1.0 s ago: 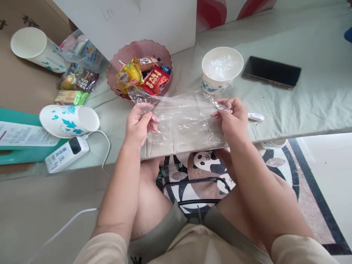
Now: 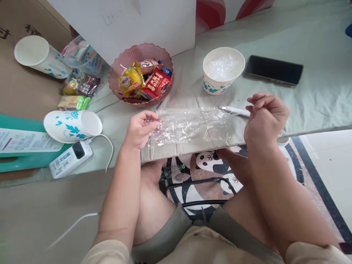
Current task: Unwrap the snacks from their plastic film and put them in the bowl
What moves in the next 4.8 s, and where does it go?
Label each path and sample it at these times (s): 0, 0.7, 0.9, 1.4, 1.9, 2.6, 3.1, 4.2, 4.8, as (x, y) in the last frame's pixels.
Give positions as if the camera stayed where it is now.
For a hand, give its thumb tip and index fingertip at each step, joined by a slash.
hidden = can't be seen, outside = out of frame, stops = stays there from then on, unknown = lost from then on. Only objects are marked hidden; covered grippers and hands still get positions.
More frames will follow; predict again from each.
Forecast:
clear plastic film: (190, 128) (210, 132) (211, 131) (208, 134) (189, 136) (196, 129) (198, 129) (198, 122) (201, 126)
left hand: (161, 124)/(156, 120) (178, 131)/(178, 118) (179, 130)/(178, 117) (177, 130)/(177, 117) (169, 135)/(173, 108) (190, 120)/(186, 124) (187, 123)/(182, 114) (188, 123)/(181, 122) (204, 133)/(202, 120)
right hand: (253, 113)/(254, 110) (293, 69)/(282, 71) (296, 66)/(279, 69) (310, 45)/(288, 63) (194, 138)/(199, 141) (212, 127)/(211, 121) (209, 121)/(216, 104) (221, 114)/(213, 117) (205, 129)/(206, 127)

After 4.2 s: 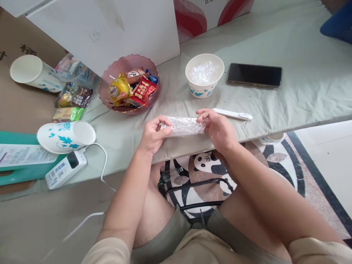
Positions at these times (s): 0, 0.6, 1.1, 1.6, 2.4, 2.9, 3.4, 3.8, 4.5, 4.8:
clear plastic film: (184, 126) (186, 130) (183, 69) hidden hidden hidden hidden hidden hidden hidden
green-edged cracker packet: (68, 114) (68, 114) (68, 114) (68, 114) (68, 114) (68, 114) (80, 116) (73, 111) (112, 56) (183, 100)
clear plastic film: hidden hidden hidden hidden hidden hidden hidden hidden (108, 79) (173, 106)
film-wrapped dark brown snack packet: (81, 96) (81, 96) (81, 96) (81, 96) (81, 96) (81, 96) (91, 91) (74, 76) (127, 86) (181, 121)
left hand: (174, 128)/(168, 127) (190, 137)/(188, 124) (186, 80)/(179, 74) (205, 58)/(203, 57) unknown
right hand: (205, 118)/(198, 121) (189, 134)/(190, 131) (197, 123)/(192, 117) (199, 121)/(188, 111) (106, 134)/(95, 134) (64, 128)/(72, 113) (82, 124)/(87, 114) (71, 117)/(76, 105) (116, 101)/(124, 105) (193, 115)/(181, 112)

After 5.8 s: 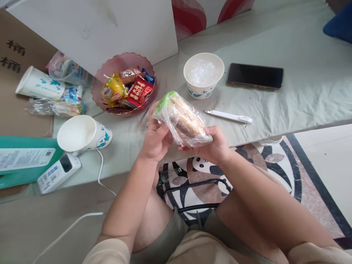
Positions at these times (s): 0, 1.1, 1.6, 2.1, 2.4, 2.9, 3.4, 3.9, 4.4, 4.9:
green-edged cracker packet: (183, 119) (173, 116) (180, 113) (176, 115) (172, 116) (199, 113) (187, 128) (185, 130) (187, 127) (187, 127)
clear plastic film: (183, 121) (175, 117) (182, 114) (176, 115) (172, 115) (193, 108) (177, 128) (170, 128) (173, 126) (175, 126)
white utility knife: (229, 117) (221, 115) (190, 123) (189, 130) (215, 112) (221, 115) stops
left hand: (161, 113)/(172, 115) (173, 132)/(173, 126) (181, 131)/(180, 127) unknown
right hand: (200, 127)/(179, 135) (222, 118)/(221, 109) (186, 127)/(187, 131) (192, 135)/(196, 144) (212, 119)/(210, 111) (209, 120)/(210, 110) (199, 130)/(195, 123) (205, 129)/(197, 126) (261, 91)/(267, 68) (259, 85)/(264, 66)

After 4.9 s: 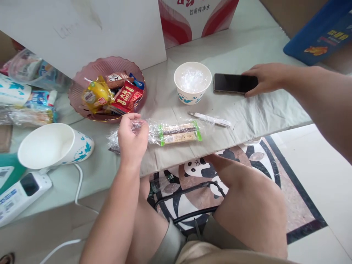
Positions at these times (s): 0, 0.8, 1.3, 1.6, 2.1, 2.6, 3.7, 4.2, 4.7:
green-edged cracker packet: (180, 133) (180, 133) (180, 133) (180, 133) (179, 134) (174, 139) (177, 139) (184, 135) (177, 132)
clear plastic film: (168, 133) (170, 134) (168, 136) (180, 141) (170, 142) (163, 152) (161, 159) (161, 157) (153, 162)
left hand: (144, 125)/(140, 118) (154, 130)/(149, 116) (141, 127)/(142, 126) (164, 139)/(160, 135) (165, 130)/(162, 133) (152, 138)/(156, 134) (165, 150)/(163, 145) (162, 165)/(163, 132) (141, 164)/(150, 126)
right hand: (241, 93)/(243, 77) (216, 106)/(214, 90) (193, 147)/(190, 151) (196, 140)/(199, 144) (191, 143)/(178, 129) (186, 141)/(170, 135) (186, 147)/(172, 127) (177, 155)/(170, 122) (167, 159)/(161, 136)

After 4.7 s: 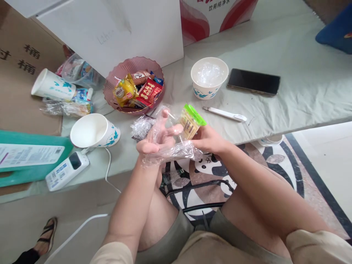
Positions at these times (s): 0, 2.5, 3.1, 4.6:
green-edged cracker packet: (191, 122) (131, 64) stops
clear plastic film: (171, 145) (195, 129) (191, 130) (202, 129)
left hand: (162, 144)/(169, 115) (170, 118)/(169, 121) (143, 104)/(153, 111) (162, 129)/(156, 122)
right hand: (182, 145)/(176, 125) (239, 99)/(241, 89) (229, 101)/(236, 104) (271, 99)/(272, 101)

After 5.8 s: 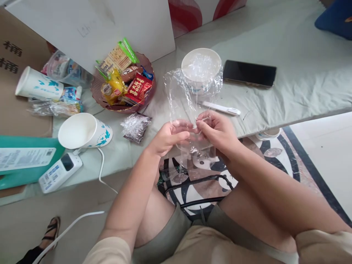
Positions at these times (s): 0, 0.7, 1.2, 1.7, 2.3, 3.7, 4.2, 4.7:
clear plastic film: (190, 117) (197, 146) (187, 130) (185, 130) (191, 118) (205, 71) hidden hidden
left hand: (188, 131)/(189, 125) (169, 124)/(163, 127) (172, 121)/(170, 109) (174, 122)/(173, 119) (166, 120)/(161, 115) (203, 62)/(214, 41) (191, 83)/(203, 77) (213, 36)/(219, 38)
right hand: (193, 122)/(196, 124) (215, 113)/(211, 107) (196, 126)/(201, 109) (196, 122)/(201, 120) (201, 121)/(206, 112) (205, 110)/(205, 110) (201, 111)/(199, 110) (198, 112)/(196, 110)

